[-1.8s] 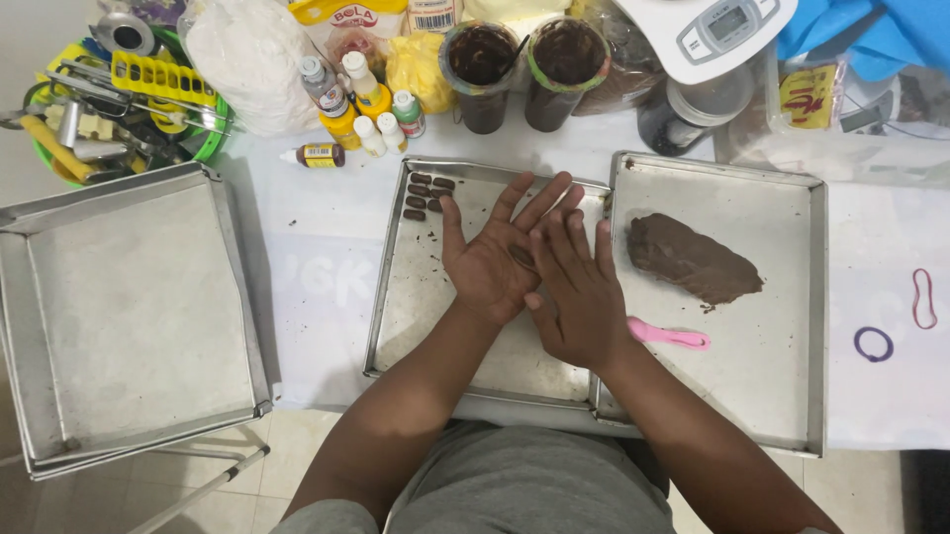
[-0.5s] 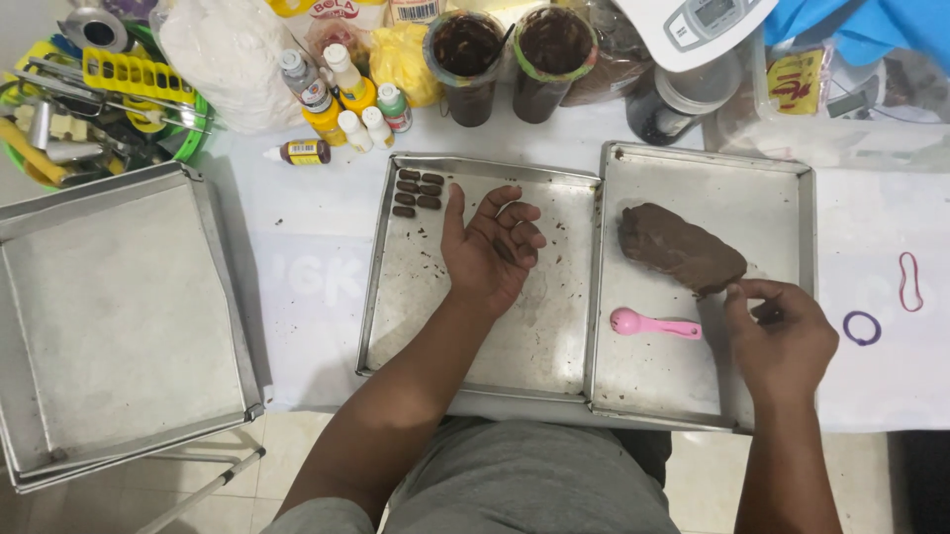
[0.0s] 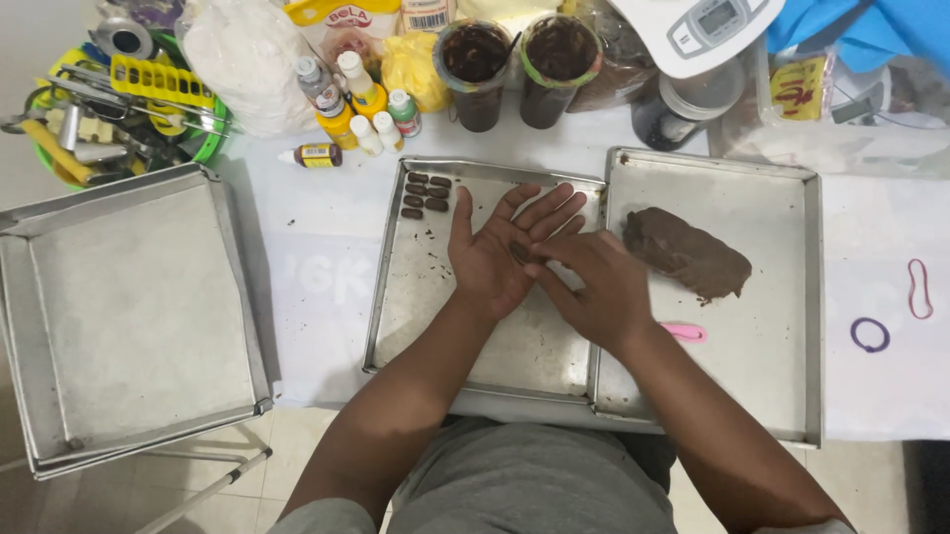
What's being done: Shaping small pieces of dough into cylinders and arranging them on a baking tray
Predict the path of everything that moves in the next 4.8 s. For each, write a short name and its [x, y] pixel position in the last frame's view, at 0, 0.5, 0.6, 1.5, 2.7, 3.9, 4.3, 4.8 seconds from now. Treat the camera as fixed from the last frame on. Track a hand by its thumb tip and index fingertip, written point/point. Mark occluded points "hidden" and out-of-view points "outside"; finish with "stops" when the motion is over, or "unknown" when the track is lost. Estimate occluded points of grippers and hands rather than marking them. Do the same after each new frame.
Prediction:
small brown dough cylinder: [521, 254] hidden hidden hidden hidden hidden [514, 265] [527, 278]
left hand: [455, 189]/[535, 185] [456, 192]/[537, 176] [459, 190]/[539, 172] [435, 187]/[528, 149] [453, 187]/[541, 159] [447, 189]/[539, 157] [454, 185]/[545, 160] [491, 184]/[586, 190]
right hand: [533, 262]/[534, 247] [501, 300]/[496, 241] [489, 321]/[480, 259] [498, 320]/[483, 262] [532, 277]/[530, 222] [511, 297]/[497, 260] [528, 282]/[521, 238] [526, 290]/[521, 257]

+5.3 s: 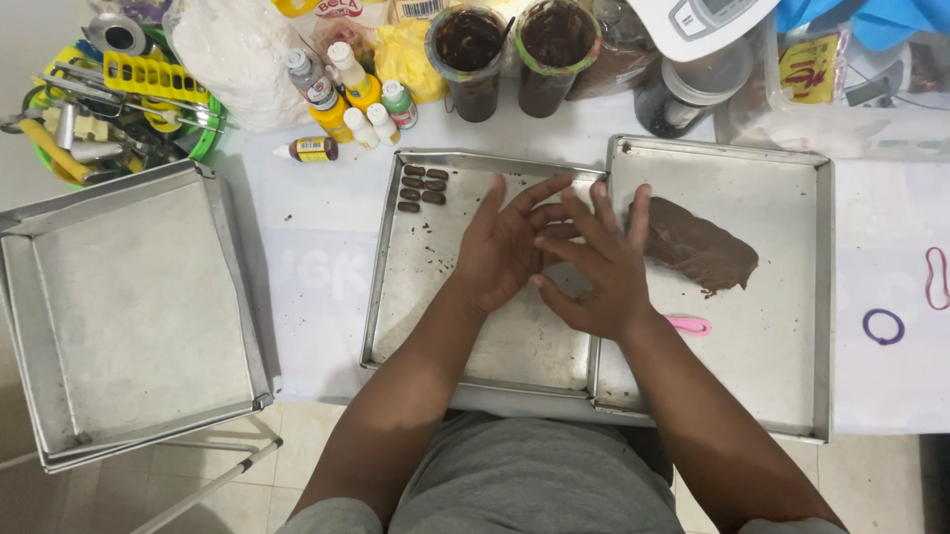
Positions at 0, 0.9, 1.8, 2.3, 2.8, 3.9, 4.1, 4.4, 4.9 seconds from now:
small brown dough cylinder: [539, 260] [573, 233] [517, 194] [423, 210] stops
left hand: [497, 180]/[569, 180] [564, 228]/[576, 208] [567, 298]/[559, 278] [557, 351]/[551, 325] [554, 350]/[549, 328] [551, 331]/[536, 317] [551, 319]/[536, 311] [562, 309]/[545, 305] [571, 300]/[555, 301]
right hand: [530, 272]/[533, 242] [563, 235]/[584, 209] [511, 212]/[521, 189] [423, 215]/[420, 210] [420, 215]/[416, 212] [613, 198]/[603, 179] [741, 220]/[740, 206] [742, 266]/[746, 244] [732, 277]/[749, 263]

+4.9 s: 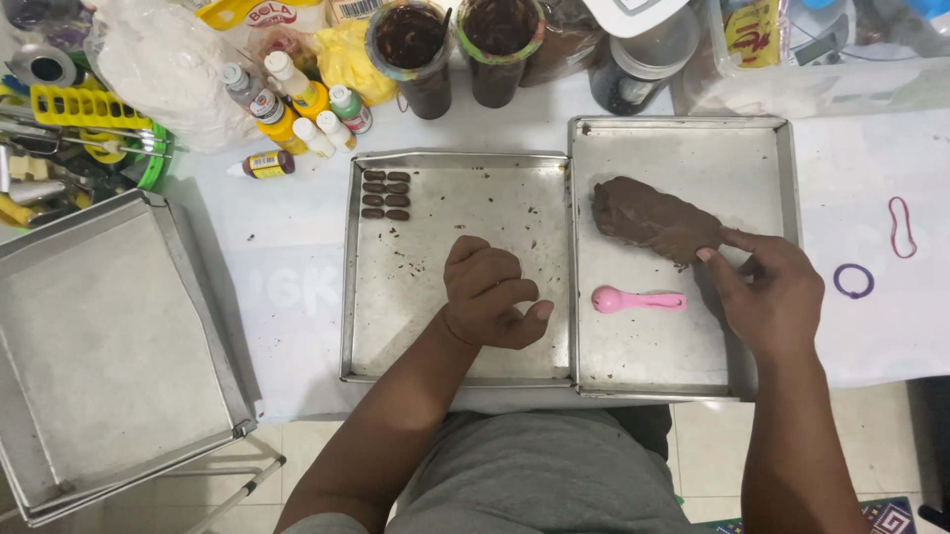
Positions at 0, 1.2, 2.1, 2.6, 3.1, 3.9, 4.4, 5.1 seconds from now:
small brown dough cylinder: hidden [717, 259] [484, 236] [488, 252] hidden hidden hidden hidden
left hand: [544, 298]/[530, 299] [530, 294]/[529, 294] [426, 184]/[517, 161] [385, 193]/[481, 144] [373, 198]/[462, 142] [366, 194]/[455, 136] [375, 193]/[467, 139] [366, 193]/[463, 134]
right hand: [707, 253]/[723, 237] [717, 264]/[728, 264] [491, 239]/[487, 219] [483, 266]/[479, 234] [465, 289]/[447, 242] [473, 280]/[453, 226] [461, 316]/[442, 252] [463, 310]/[445, 250]

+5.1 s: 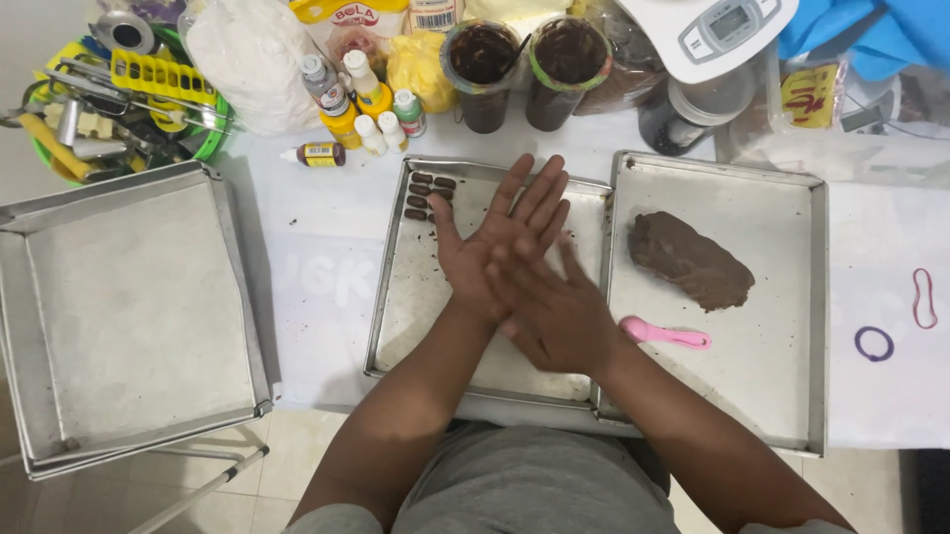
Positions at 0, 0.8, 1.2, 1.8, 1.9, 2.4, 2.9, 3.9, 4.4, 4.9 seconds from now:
small brown dough cylinder: hidden hidden hidden [516, 247] [518, 251] [532, 266] [531, 269] [528, 264] [526, 261] [534, 269]
left hand: [427, 197]/[529, 155] [429, 198]/[533, 157] [428, 199]/[530, 157] [452, 195]/[532, 174] [466, 191]/[542, 180] [494, 190]/[575, 196] [499, 195]/[576, 202] [444, 194]/[538, 164] [472, 188]/[556, 178] [493, 196]/[576, 197]
right hand: [502, 324]/[493, 263] [506, 310]/[501, 247] [498, 325]/[492, 260] [536, 284]/[532, 228] [546, 270]/[544, 219] [526, 281]/[532, 239] [528, 280]/[532, 250] [498, 322]/[492, 260] [531, 277]/[529, 233] [532, 280]/[529, 250]

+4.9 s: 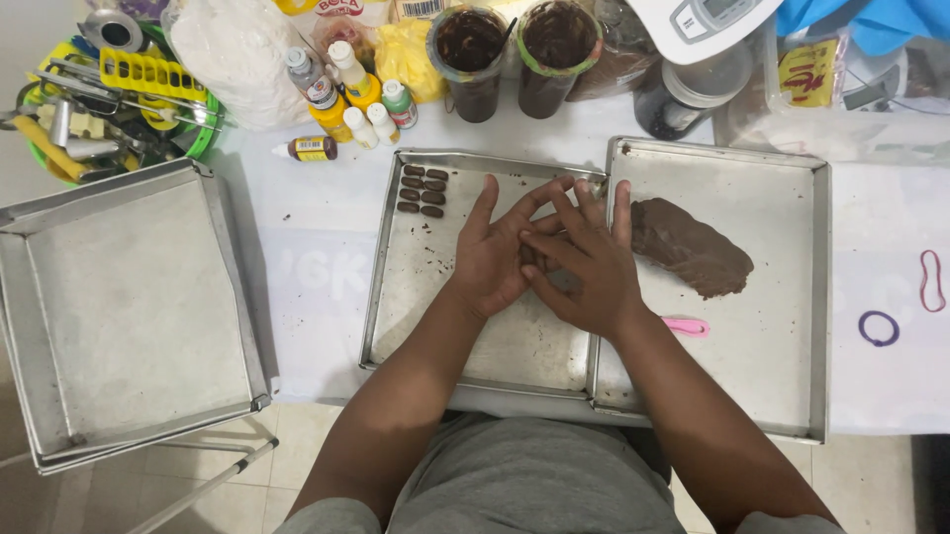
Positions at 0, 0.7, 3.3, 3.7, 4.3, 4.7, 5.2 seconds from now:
small brown dough cylinder: [527, 254] hidden [461, 176] stops
left hand: [483, 181]/[568, 180] [414, 186]/[503, 143] unknown
right hand: [525, 266]/[521, 235] [495, 307]/[480, 255] [467, 185]/[469, 171] [466, 182]/[466, 172] [559, 211]/[550, 190] [766, 275]/[774, 255] [734, 300]/[760, 278]

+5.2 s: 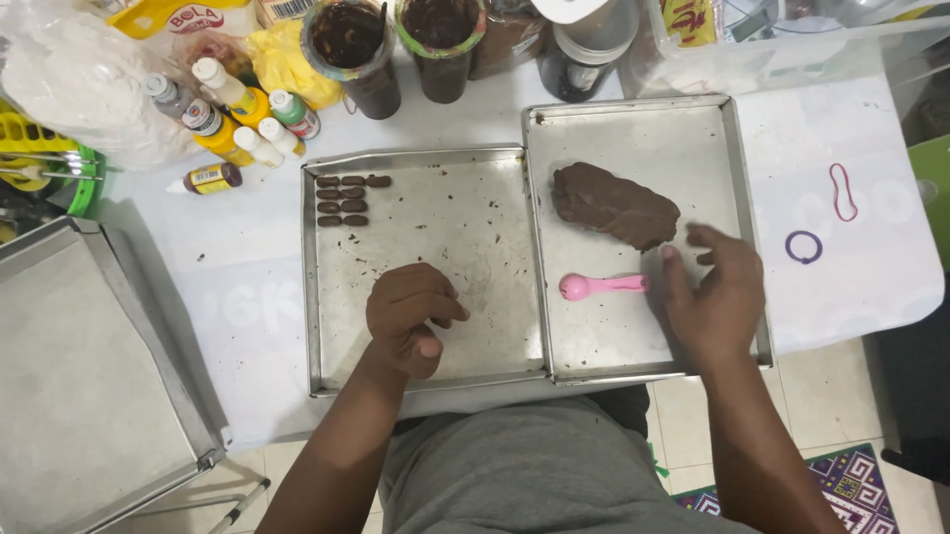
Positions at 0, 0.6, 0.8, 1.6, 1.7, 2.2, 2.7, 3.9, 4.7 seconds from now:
small brown dough piece: hidden hidden [659, 240] [653, 247] [660, 244] [538, 260] [446, 275] hidden hidden
left hand: [431, 361]/[465, 322] [425, 356]/[463, 320] [429, 354]/[465, 322] [423, 347]/[459, 320] [425, 347]/[459, 320] [451, 215]/[505, 230] [348, 205]/[435, 175] [328, 204]/[421, 147] [338, 204]/[438, 148]
right hand: [665, 255]/[685, 228] [651, 244]/[670, 233] [649, 248]/[665, 240] [647, 254]/[667, 255] [663, 249]/[677, 253] [534, 271]/[549, 248] [448, 281]/[434, 241] [449, 312]/[422, 264] [451, 295]/[438, 230]

